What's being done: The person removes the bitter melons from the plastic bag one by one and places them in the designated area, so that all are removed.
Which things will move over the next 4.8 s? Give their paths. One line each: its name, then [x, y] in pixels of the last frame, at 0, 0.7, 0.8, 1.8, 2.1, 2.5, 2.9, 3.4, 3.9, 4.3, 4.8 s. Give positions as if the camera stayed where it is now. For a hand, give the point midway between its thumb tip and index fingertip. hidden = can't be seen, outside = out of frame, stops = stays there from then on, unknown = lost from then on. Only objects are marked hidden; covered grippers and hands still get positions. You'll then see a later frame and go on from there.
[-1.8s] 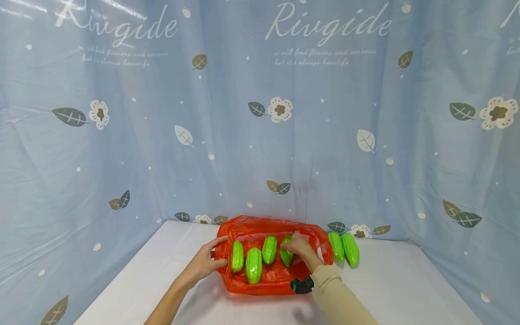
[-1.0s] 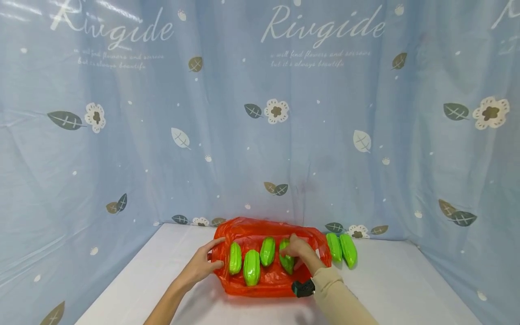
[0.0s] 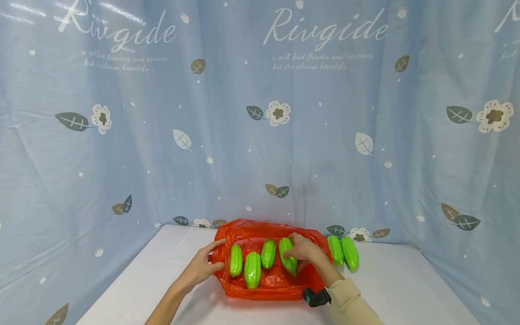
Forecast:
green toy bitter melon: [288, 256] [295, 254] [298, 253] [321, 252] [329, 253] [337, 252] [344, 254] [355, 254] [362, 254] [366, 250] [368, 254]
right hand: [285, 250] [293, 248] [295, 247] [318, 246] [327, 247] [337, 246] [343, 247] [354, 247] [362, 247] [368, 245] [372, 250]

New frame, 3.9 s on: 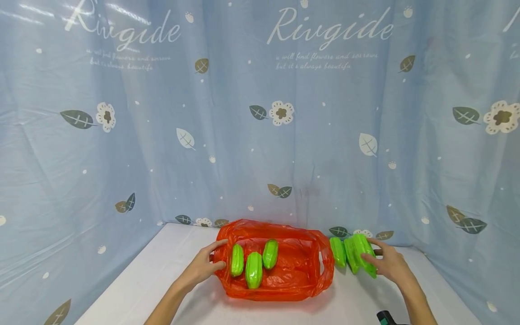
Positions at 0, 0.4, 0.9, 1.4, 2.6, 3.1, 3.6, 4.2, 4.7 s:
right hand: [365, 249] [371, 247] [375, 252] [376, 257] [375, 259] [375, 259] [375, 254] [373, 247] [365, 243]

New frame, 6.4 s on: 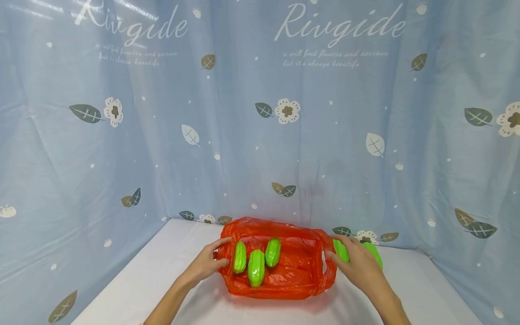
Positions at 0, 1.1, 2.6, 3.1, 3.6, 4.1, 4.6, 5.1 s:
right hand: [329, 249] [295, 247] [279, 250] [274, 247] [269, 246] [266, 249] stops

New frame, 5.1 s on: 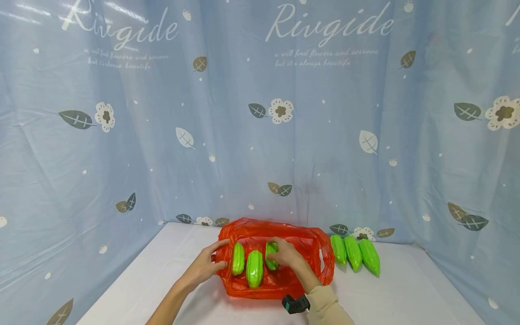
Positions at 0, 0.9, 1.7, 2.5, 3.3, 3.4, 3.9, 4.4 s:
green toy bitter melon: [272, 255] [281, 255] [291, 258] [307, 261] [325, 261] [329, 260] [339, 258] [345, 261]
right hand: [266, 253] [274, 254] [284, 257] [300, 260] [320, 260] [323, 258] [333, 256] [339, 258]

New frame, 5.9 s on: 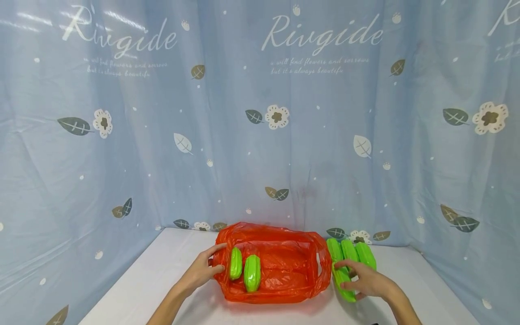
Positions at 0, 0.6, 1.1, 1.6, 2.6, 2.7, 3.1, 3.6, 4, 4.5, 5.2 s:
right hand: [337, 280] [338, 286] [339, 287] [340, 286] [341, 278] [340, 277] [340, 272] [337, 266] [330, 263] [321, 260] [308, 250]

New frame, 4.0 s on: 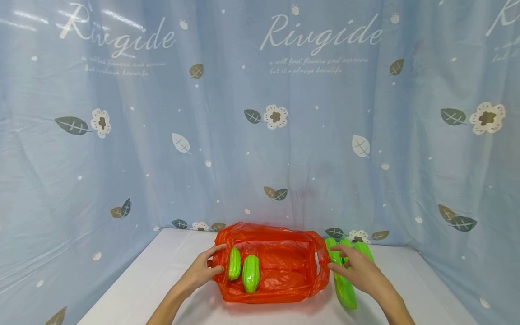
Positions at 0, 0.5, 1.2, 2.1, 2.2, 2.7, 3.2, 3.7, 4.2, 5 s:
right hand: [329, 263] [320, 260] [307, 250] [291, 247] [289, 248] [281, 252] [269, 258] [261, 264] [252, 265] [246, 270]

